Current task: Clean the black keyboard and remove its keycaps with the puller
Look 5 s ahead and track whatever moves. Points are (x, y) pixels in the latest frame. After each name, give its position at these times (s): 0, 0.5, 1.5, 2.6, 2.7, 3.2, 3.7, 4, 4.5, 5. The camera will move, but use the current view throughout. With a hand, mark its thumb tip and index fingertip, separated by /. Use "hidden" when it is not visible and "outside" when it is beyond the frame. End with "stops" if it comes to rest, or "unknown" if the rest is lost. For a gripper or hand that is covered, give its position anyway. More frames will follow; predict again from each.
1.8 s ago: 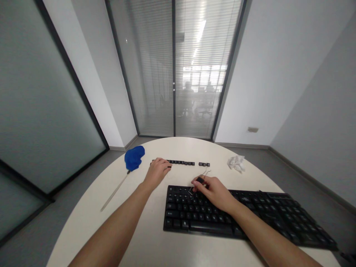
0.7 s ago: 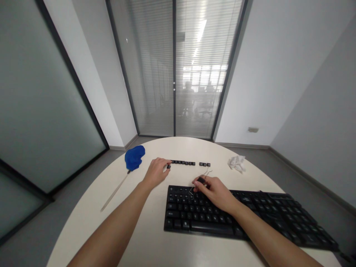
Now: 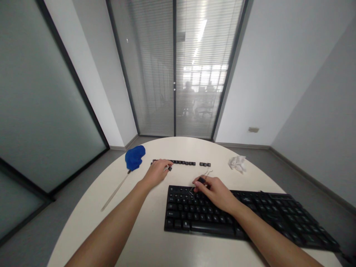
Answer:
black keycap puller with wire ends: (201, 180) (201, 181) (202, 180) (206, 180) (206, 181) (204, 186) (205, 180) (207, 178) stops
left hand: (166, 170)/(173, 165) (171, 170)/(174, 169) (168, 166)/(170, 165) (178, 172)/(178, 169) (185, 182)/(186, 177) (192, 197)/(195, 190) (196, 199)/(196, 193) (197, 198)/(197, 192) (196, 194)/(196, 188) (197, 187)/(196, 182)
right hand: (195, 182)/(194, 187) (195, 183)/(193, 186) (195, 182)/(194, 187) (199, 182)/(199, 189) (200, 183)/(200, 190) (198, 190)/(197, 194) (200, 183)/(200, 193) (201, 180)/(199, 190) (201, 180)/(197, 186) (202, 178)/(201, 186)

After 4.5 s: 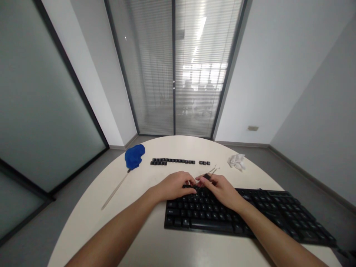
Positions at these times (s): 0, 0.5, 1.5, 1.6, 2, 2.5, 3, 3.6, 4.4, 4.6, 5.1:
black keycap puller with wire ends: (207, 177) (208, 175) (206, 176) (206, 176) (206, 176) (205, 176) (206, 177) (208, 175) (207, 183) (207, 184) (209, 178)
black keycap: (195, 185) (196, 181) (179, 166) (178, 165) (172, 160) (168, 164) stops
left hand: (196, 192)/(196, 187) (196, 186)/(196, 180) (198, 192)/(199, 188) (199, 192)/(200, 189) (178, 162)/(179, 160) (169, 166)/(171, 163) (169, 165)/(170, 163) (172, 165)/(173, 163) (194, 191)/(196, 189) stops
right hand: (200, 178)/(197, 185) (202, 176)/(200, 185) (200, 178)/(197, 181) (200, 178)/(197, 181) (200, 177)/(198, 182) (199, 178)/(198, 183) (199, 178)/(198, 183) (203, 176)/(202, 185) (201, 187)/(203, 192) (201, 188)/(201, 192) (203, 181)/(205, 191)

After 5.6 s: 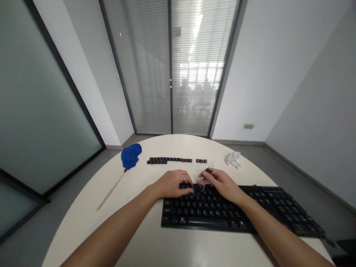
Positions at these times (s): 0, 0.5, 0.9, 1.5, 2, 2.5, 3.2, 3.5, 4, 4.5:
black keycap: (201, 188) (195, 184) (194, 183) (195, 183) (196, 183) (185, 166) (174, 148) (172, 160) (170, 162) (170, 163)
left hand: (193, 192)/(193, 188) (195, 189)/(194, 183) (194, 190)/(194, 183) (194, 189)/(194, 183) (195, 186)/(199, 182) (196, 187)/(197, 186) (173, 150)/(173, 148) (173, 162)/(174, 161) (170, 164)/(171, 162) (170, 164)/(172, 162)
right hand: (202, 173)/(201, 182) (201, 177)/(198, 184) (201, 177)/(196, 182) (201, 176)/(196, 175) (202, 172)/(198, 175) (200, 175)/(197, 177) stops

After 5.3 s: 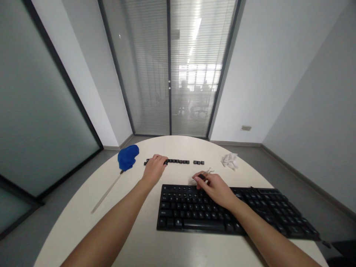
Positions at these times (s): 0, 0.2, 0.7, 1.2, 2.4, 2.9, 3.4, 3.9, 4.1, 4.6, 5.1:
black keycap puller with wire ends: (201, 177) (207, 174) (208, 180) (207, 179) (207, 177) (206, 178) stops
left hand: (166, 165)/(168, 161) (169, 166)/(171, 161) (193, 190)/(197, 183) (193, 194)/(197, 189) (195, 195)/(197, 189) (195, 193)/(197, 189) (193, 193)/(196, 187) (194, 195)/(198, 191) (194, 194)/(197, 191) (197, 195)/(198, 190) (200, 198)/(199, 193)
right hand: (195, 177)/(193, 181) (200, 174)/(200, 183) (202, 183)/(205, 190) (201, 183)/(208, 191) (201, 179)/(203, 190) (200, 180)/(199, 189) (199, 181)/(198, 189) (200, 180)/(195, 185) (200, 180)/(197, 189) stops

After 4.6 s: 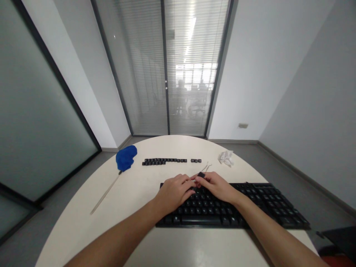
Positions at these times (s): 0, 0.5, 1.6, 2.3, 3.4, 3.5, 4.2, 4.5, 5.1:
black keycap puller with wire ends: (201, 175) (201, 174) (200, 178) (199, 178) (186, 186) (185, 185) (178, 183) (177, 188) (177, 183)
black keyboard: (229, 205) (229, 205) (229, 205) (229, 205) (214, 205) stops
left hand: (194, 192)/(195, 187) (197, 194)/(196, 190) (168, 164)/(169, 163) (167, 164)/(169, 161) (167, 182)/(167, 184) (169, 182)/(169, 184) (172, 180)/(176, 182) (172, 181)/(176, 183) (170, 184)/(176, 185)
right hand: (196, 178)/(196, 187) (195, 177)/(195, 187) (194, 180)/(202, 194) (194, 181)/(201, 194) (181, 191)/(182, 196) (181, 192)/(182, 196) (178, 188)/(183, 192) (176, 193)/(177, 195) (176, 188)/(177, 190)

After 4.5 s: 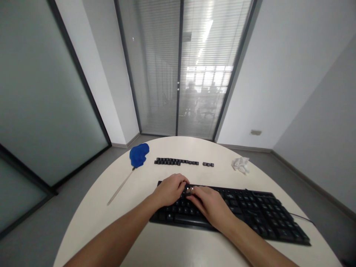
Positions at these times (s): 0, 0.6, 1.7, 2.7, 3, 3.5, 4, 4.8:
black keycap puller with wire ends: (190, 191) (191, 185) (190, 185) (199, 178) (198, 180) (202, 178) (203, 177) (205, 175)
black keycap: hidden hidden hidden (192, 192) (189, 189) (189, 188) (191, 187) (170, 161)
left hand: (185, 182)/(189, 185) (183, 185)/(188, 187) (186, 191)/(186, 192) (187, 201)/(188, 189) (188, 201)/(188, 186) (188, 194)/(188, 186) (191, 187)/(196, 186) (172, 163)/(175, 159)
right hand: (190, 196)/(190, 197) (191, 190)/(191, 193) (191, 190)/(192, 196) (195, 185)/(199, 190) (195, 185)/(201, 189) (197, 182)/(198, 184) (198, 181)/(199, 183) (201, 178)/(203, 184)

